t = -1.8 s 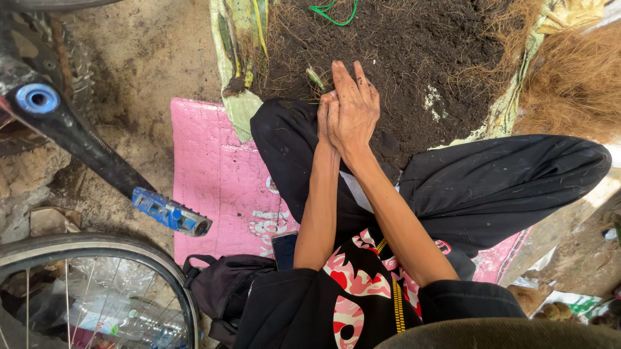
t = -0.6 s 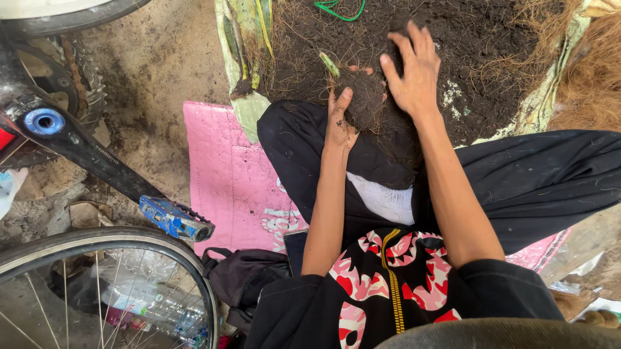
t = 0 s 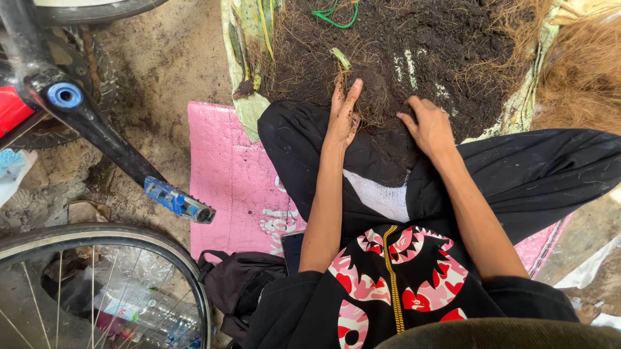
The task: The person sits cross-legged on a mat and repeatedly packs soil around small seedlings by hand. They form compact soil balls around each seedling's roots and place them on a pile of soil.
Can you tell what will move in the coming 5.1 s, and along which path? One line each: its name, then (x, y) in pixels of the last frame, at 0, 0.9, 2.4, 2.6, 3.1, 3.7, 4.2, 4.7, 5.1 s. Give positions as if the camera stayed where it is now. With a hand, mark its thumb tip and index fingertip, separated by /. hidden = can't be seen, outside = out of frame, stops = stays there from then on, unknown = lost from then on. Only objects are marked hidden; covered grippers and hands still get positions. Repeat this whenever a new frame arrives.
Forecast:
seedling with soil ball: (367, 95) (365, 96) (364, 94) (367, 98) (368, 102) (361, 102) (351, 98) (355, 103) (358, 92)
left hand: (356, 83)/(348, 69) (347, 77)/(348, 73) (342, 85)/(352, 77) (343, 82)/(355, 76) (362, 86)/(364, 75) (350, 83)/(357, 77) (352, 90)/(360, 87) (346, 87)/(353, 84) (342, 87)/(345, 72)
right hand: (398, 112)/(409, 102) (373, 83)/(371, 71) (399, 113)/(429, 100) (380, 120)/(396, 95) (395, 84)/(394, 79) (367, 100)/(375, 73) (364, 73)/(361, 58) (371, 75)/(355, 76) (380, 86)/(370, 72)

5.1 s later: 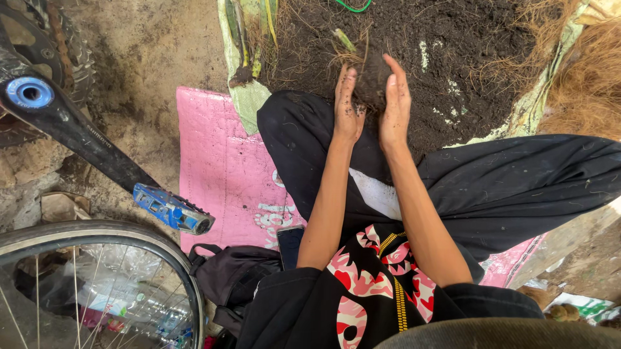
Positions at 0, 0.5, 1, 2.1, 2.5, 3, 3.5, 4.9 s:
seedling with soil ball: (369, 81) (405, 91) (414, 110) (435, 140) (413, 113) (408, 121) (408, 104) (341, 76)
left hand: (351, 74)/(354, 57) (428, 96)/(409, 54) (450, 109)/(442, 97) (464, 118)/(456, 121) (400, 80)/(411, 87) (437, 108)/(430, 101) (424, 104)/(410, 89) (323, 74)/(319, 53)
right hand: (395, 77)/(384, 60) (444, 72)/(410, 60) (440, 91)/(419, 88) (465, 111)/(425, 108) (471, 112)/(415, 88) (458, 95)/(427, 93) (455, 94)/(435, 76) (383, 126)/(381, 101)

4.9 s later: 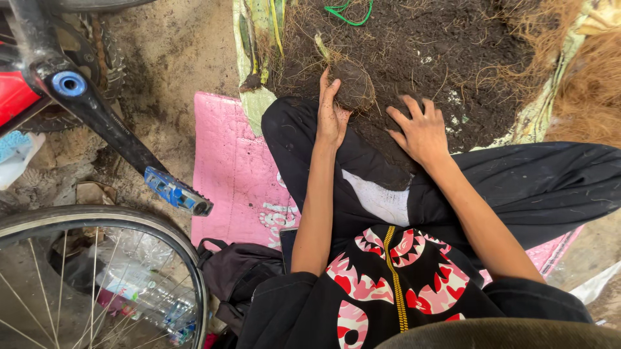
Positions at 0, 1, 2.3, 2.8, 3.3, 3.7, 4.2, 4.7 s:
seedling with soil ball: (351, 85) (407, 80) (476, 84) (414, 86) (364, 80) (365, 85) (382, 90) (381, 93)
left hand: (334, 83)/(331, 65) (381, 60)/(408, 53) (511, 92)/(497, 63) (402, 54)/(411, 50) (340, 61)/(353, 51) (341, 63)/(361, 56) (362, 70)/(371, 62) (371, 71)/(369, 61)
right hand: (391, 133)/(390, 109) (409, 92)/(409, 67) (523, 76)/(483, 66) (485, 80)/(452, 47) (382, 108)/(426, 87) (380, 110)/(391, 92) (387, 103)/(389, 69) (387, 92)/(382, 73)

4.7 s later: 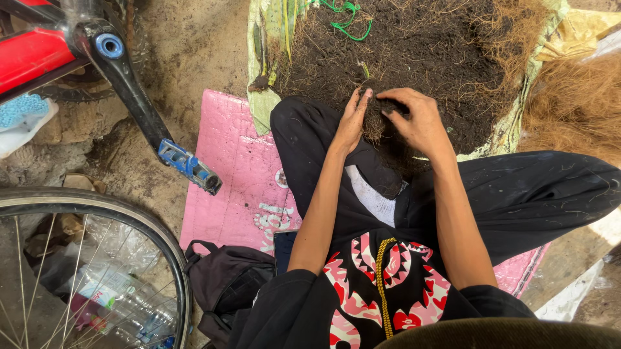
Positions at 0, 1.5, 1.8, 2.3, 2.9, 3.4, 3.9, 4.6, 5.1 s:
seedling with soil ball: (376, 114) (364, 106) (356, 107) (350, 104) (363, 113) (362, 111) (390, 106) (438, 99) (463, 121)
left hand: (367, 95)/(363, 88) (353, 86)/(362, 85) (350, 88)/(365, 87) (351, 104)/(352, 105) (344, 98)/(359, 95) (346, 99)/(347, 92) (371, 91)/(363, 84) (435, 103)/(420, 86) (491, 120)/(483, 110)
right hand: (385, 113)/(382, 95) (372, 109)/(378, 87) (363, 87)/(370, 68) (355, 81)/(355, 78) (389, 85)/(408, 62) (401, 123)/(408, 113) (401, 115)/(405, 92) (465, 100)/(451, 85) (499, 114)/(447, 115)

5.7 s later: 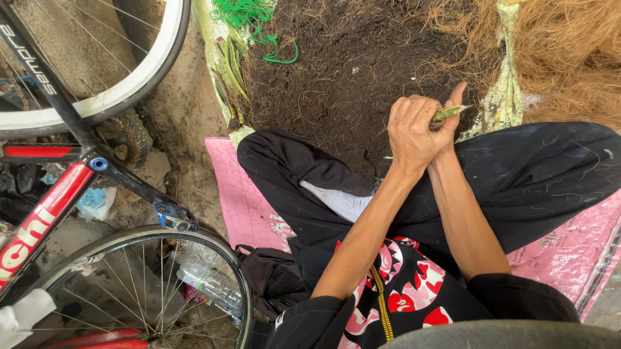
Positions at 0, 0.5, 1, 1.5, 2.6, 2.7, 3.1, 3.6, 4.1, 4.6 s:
seedling with soil ball: (437, 120) (442, 119) (402, 118) (319, 126) (343, 134) (345, 136) (341, 137) (338, 136) stops
left hand: (453, 108)/(439, 108) (460, 114)/(442, 116) (416, 132)/(392, 98) (307, 132)/(294, 116) (334, 123)/(335, 105) (333, 119)/(338, 105) (330, 118)/(334, 106) (330, 122)/(330, 107) stops
right hand: (465, 99)/(427, 99) (465, 102)/(425, 120) (453, 102)/(413, 92) (349, 152)/(369, 119) (338, 138)/(338, 115) (333, 149)/(326, 122) (328, 154)/(317, 131) (330, 153)/(317, 134) (332, 154)/(321, 138) (327, 157)/(319, 143)

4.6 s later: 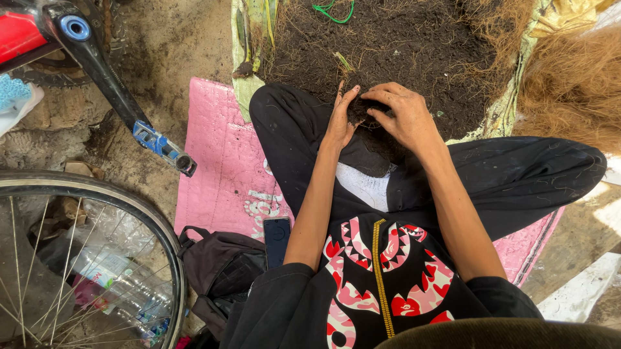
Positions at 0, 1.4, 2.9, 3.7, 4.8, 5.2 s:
seedling with soil ball: (364, 104) (376, 97) (453, 120) (392, 113) (342, 111) (349, 112)
left hand: (353, 91)/(344, 81) (365, 90)/(364, 77) (474, 121)/(461, 108) (410, 113)/(391, 95) (343, 101)/(342, 87) (343, 95)/(341, 85)
right hand: (370, 112)/(366, 95) (390, 101)/(399, 76) (476, 118)/(440, 98) (424, 127)/(419, 100) (364, 106)/(373, 95) (349, 110)/(345, 90)

